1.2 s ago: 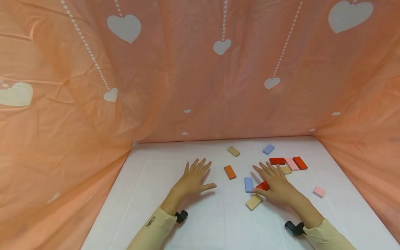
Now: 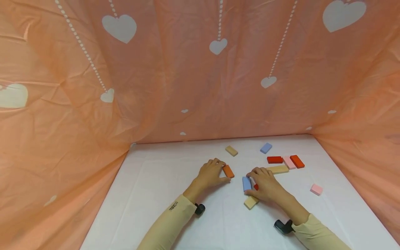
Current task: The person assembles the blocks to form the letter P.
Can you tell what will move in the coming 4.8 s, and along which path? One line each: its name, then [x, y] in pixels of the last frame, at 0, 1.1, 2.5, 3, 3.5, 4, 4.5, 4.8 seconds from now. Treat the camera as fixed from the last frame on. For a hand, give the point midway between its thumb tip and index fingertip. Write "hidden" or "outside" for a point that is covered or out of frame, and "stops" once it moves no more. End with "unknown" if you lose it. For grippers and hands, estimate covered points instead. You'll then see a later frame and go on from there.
orange block: [229, 172] [226, 171] [221, 191] [220, 192] [220, 193] [221, 196] stops
light blue block: [247, 184] [244, 185] [224, 215] stops
left hand: [226, 173] [224, 172] [217, 192] [217, 192] [216, 193] [215, 196] stops
right hand: [244, 185] [242, 186] [223, 217] [222, 219] [223, 219] [223, 218] [223, 217] [227, 213]

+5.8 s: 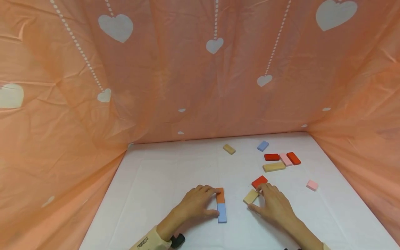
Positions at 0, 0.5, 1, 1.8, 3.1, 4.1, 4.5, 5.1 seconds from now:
short tan wooden block: [251, 197] [250, 196] [242, 191] [224, 179] [219, 181] stops
left hand: [217, 203] [218, 204] [218, 204] [218, 204] [218, 205] [217, 198] stops
right hand: [251, 201] [249, 200] [241, 193] [223, 180] [218, 182] [229, 178] [244, 178] [259, 181]

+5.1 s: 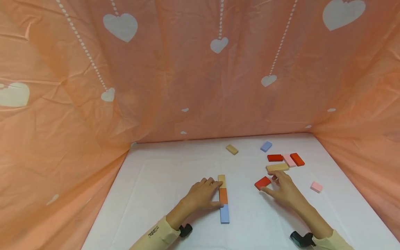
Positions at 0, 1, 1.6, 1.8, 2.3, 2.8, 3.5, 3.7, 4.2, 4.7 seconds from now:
red block: [262, 183] [259, 183] [244, 175] [240, 172] [230, 168] [222, 167] stops
right hand: [262, 182] [258, 186] [245, 177] [240, 173] [230, 168] [222, 168] [220, 170] [220, 170] [220, 170] [225, 167]

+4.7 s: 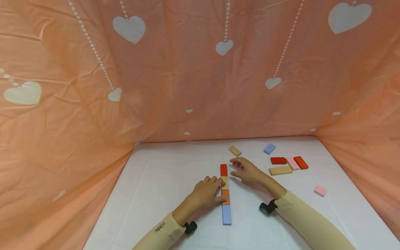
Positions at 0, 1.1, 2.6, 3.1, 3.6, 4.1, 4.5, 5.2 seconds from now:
long tan wooden block: [281, 170] [281, 170] [276, 170] [275, 170] [263, 167] [242, 162] [231, 157] [225, 153]
right hand: [228, 168] [271, 171] [276, 173] [274, 173] [261, 168] [240, 163] [230, 158] [222, 154]

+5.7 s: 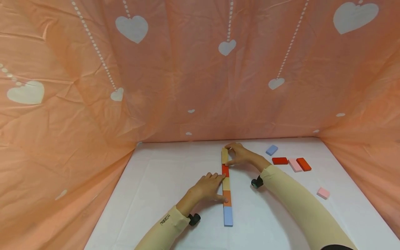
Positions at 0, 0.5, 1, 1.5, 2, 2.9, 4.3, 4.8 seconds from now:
right hand: [223, 157] [223, 158] [223, 156] [233, 150] [236, 153] [238, 154] [235, 154] [234, 154]

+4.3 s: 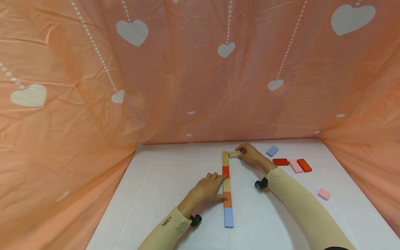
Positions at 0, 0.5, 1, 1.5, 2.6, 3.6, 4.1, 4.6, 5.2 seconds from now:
light blue block: [273, 151] [273, 151] [273, 151] [273, 151] [272, 151] [264, 152] [257, 153] [252, 153] [249, 154]
right hand: [235, 155] [235, 155] [242, 152] [258, 151] [267, 152] [262, 153] [255, 153] [249, 154] [247, 155]

